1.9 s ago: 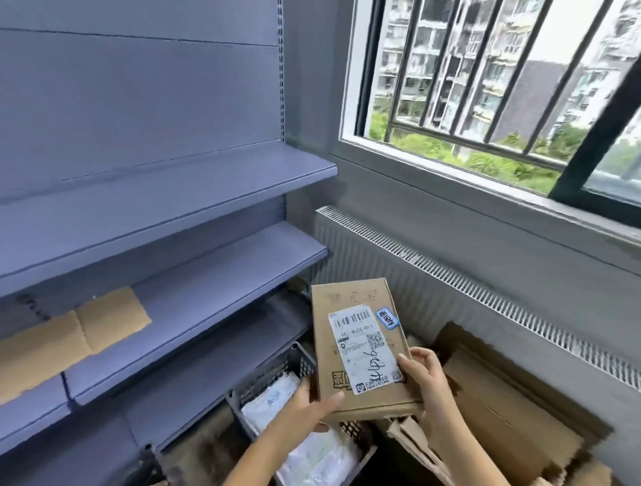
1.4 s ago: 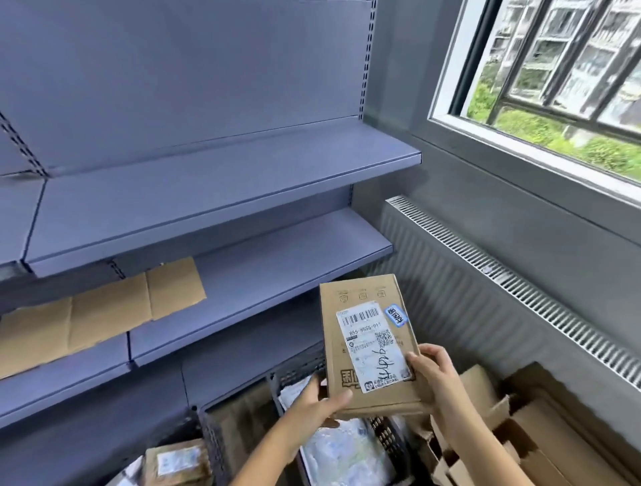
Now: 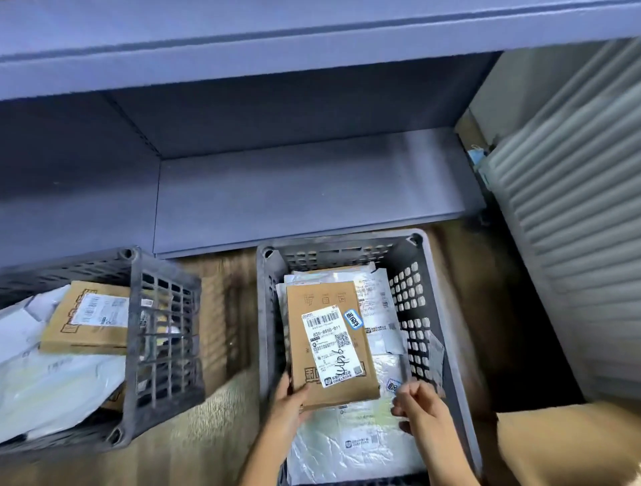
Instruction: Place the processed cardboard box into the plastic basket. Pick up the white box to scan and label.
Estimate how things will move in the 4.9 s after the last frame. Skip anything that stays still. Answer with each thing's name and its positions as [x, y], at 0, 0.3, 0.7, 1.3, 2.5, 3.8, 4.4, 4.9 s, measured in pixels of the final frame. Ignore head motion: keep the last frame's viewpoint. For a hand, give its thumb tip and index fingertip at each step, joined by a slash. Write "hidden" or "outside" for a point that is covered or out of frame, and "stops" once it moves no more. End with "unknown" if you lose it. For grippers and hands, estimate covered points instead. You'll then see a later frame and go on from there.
flat brown cardboard box with blue sticker: [332, 343] [328, 341] [326, 342] [319, 332] [319, 332] [319, 332] hidden hidden
small white box: [22, 326] [22, 326] [22, 326] [22, 326] [37, 332] outside hidden hidden
left hand: [311, 389]/[302, 365] [310, 383]/[304, 374] [297, 392]/[300, 388] [140, 423]/[149, 416] outside unknown
right hand: [396, 393]/[399, 401] [384, 388]/[386, 396] [362, 391]/[362, 398] [238, 405]/[220, 420] outside unknown

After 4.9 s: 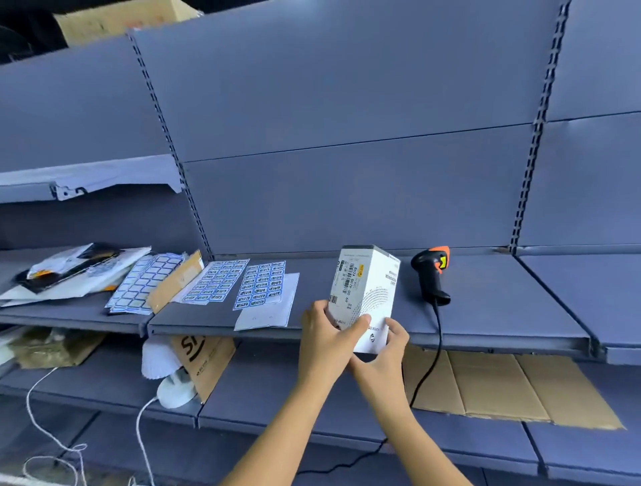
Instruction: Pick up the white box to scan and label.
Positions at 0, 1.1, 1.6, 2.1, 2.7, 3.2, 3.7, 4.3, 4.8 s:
small white box: [365, 297] [356, 230] [353, 242] [343, 241] [339, 241] [345, 242] [344, 241] [344, 262] [346, 261]
black and orange barcode scanner: [432, 274] [432, 274] [432, 274] [425, 265] [336, 245] [368, 247] [420, 259] [418, 265] [418, 265]
left hand: [370, 318]/[340, 305] [308, 231]/[314, 234] [334, 250]/[328, 230] [329, 254]/[325, 238] [333, 254]/[326, 236] [333, 255]/[326, 238] [333, 255]/[327, 237] [331, 257]/[335, 261] [286, 297]/[281, 275]
right hand: [335, 351]/[375, 317] [386, 233]/[387, 226] [393, 237]/[402, 234] [420, 285]/[436, 274] [332, 262]/[336, 254] [366, 262]/[373, 249] [417, 275]/[433, 262] [367, 277]/[369, 252] [330, 261]/[329, 254]

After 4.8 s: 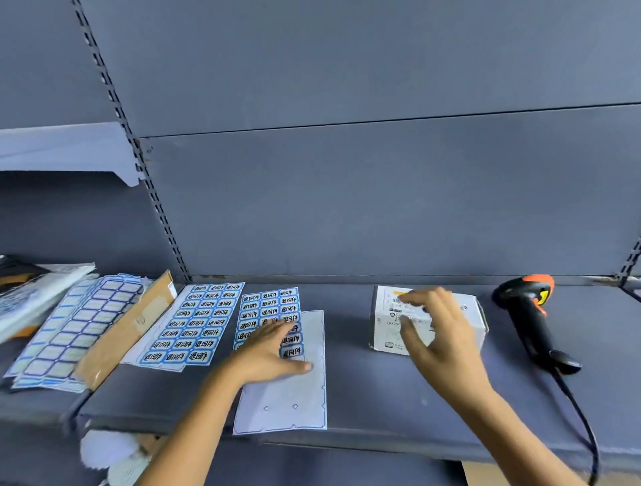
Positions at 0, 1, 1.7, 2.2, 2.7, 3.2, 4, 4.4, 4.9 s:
sheet of blue printed stickers: [268, 322] [302, 311] [312, 315] [313, 319] [304, 320] [305, 320] [306, 327] stops
single blue printed sticker: hidden hidden [321, 350] [305, 346] [303, 335] [321, 345] [482, 300] [476, 308] [472, 306]
left hand: [311, 361]/[297, 318] [323, 350]/[322, 340] [313, 351]/[316, 352] [298, 339]/[297, 349] [298, 331]/[290, 342] [322, 344]/[305, 353] [348, 321]/[357, 329] [377, 314]/[384, 322] [379, 314]/[383, 321]
right hand: [401, 319]/[396, 304] [326, 343]/[331, 339] [321, 353]/[339, 342] [328, 351]/[327, 306] [325, 339]/[324, 339] [327, 336]/[329, 353] [494, 305]/[485, 316] [491, 312]/[501, 329] [479, 307]/[472, 290]

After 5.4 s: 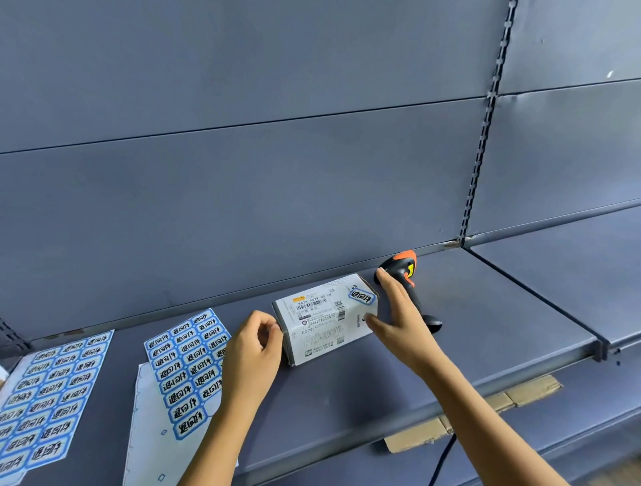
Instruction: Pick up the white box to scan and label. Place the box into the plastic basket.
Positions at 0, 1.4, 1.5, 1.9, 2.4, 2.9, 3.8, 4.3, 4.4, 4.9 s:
small white box: [325, 319] outside hidden hidden hidden hidden outside outside outside outside
single blue printed sticker: [362, 296] outside hidden hidden hidden hidden outside outside outside outside
left hand: [273, 327]/[277, 332] outside outside unknown
right hand: [365, 313]/[372, 269] outside unknown

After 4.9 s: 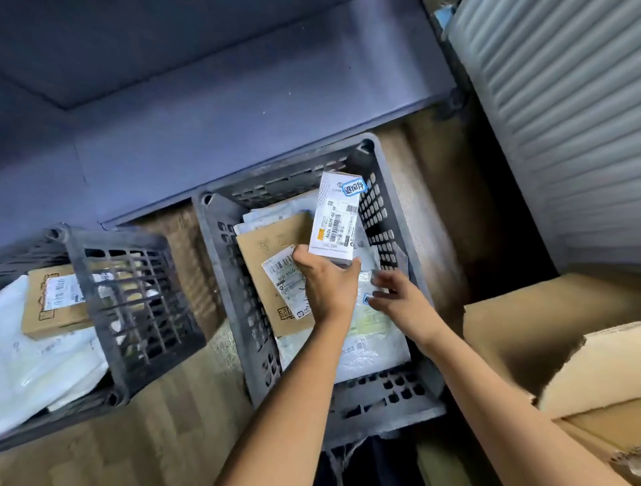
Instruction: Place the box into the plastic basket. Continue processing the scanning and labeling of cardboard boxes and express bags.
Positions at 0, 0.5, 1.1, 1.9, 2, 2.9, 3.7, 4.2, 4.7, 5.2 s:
small white box: [337, 217] [360, 228] [360, 228] [360, 228] [360, 228] hidden hidden hidden hidden hidden
brown cardboard box with shipping label: [68, 297] [68, 297] [68, 297] [68, 297] [68, 297] [66, 298] outside hidden hidden hidden
left hand: [356, 257]/[312, 248] [354, 279]/[335, 269] [174, 320]/[173, 313] outside outside outside outside unknown
right hand: [369, 301]/[374, 274] [365, 293]/[367, 269] [239, 327]/[235, 302] outside outside [30, 307]/[38, 327] unknown

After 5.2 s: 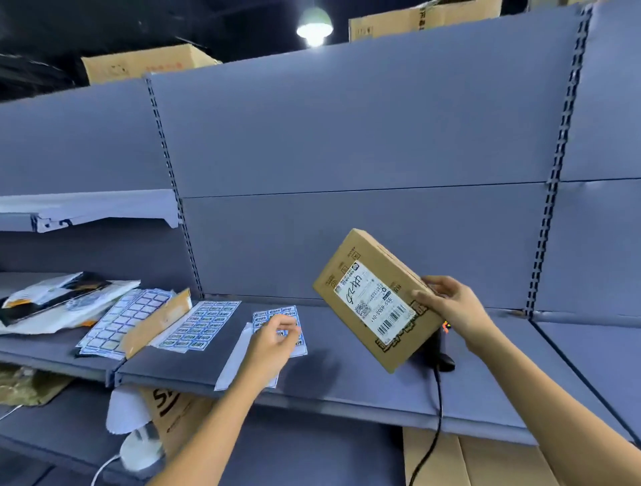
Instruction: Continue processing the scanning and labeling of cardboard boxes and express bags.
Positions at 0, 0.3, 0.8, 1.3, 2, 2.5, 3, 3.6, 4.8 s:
black and orange barcode scanner: [440, 350] [440, 350] [440, 350] [440, 350] [436, 325] [368, 300] [364, 295] [438, 327] [437, 336]
brown cardboard box with shipping label: [379, 300] [356, 291] [313, 263] [333, 294] [356, 300] [353, 297] [353, 296] [355, 296] [362, 331]
left hand: [298, 328]/[300, 325] [345, 284]/[352, 225] [301, 260]/[297, 258] [313, 283]/[314, 291] [342, 314]/[336, 307] [343, 308]/[337, 310] [342, 308]/[336, 308] [342, 308]/[335, 309] [343, 325]/[341, 323]
right hand: [407, 292]/[416, 279] [376, 277]/[375, 255] [406, 267]/[408, 259] [399, 322]/[398, 314] [422, 338]/[444, 336] [352, 300]/[358, 304] [355, 296]/[358, 305] [428, 340]/[451, 339] [383, 332]/[388, 340]

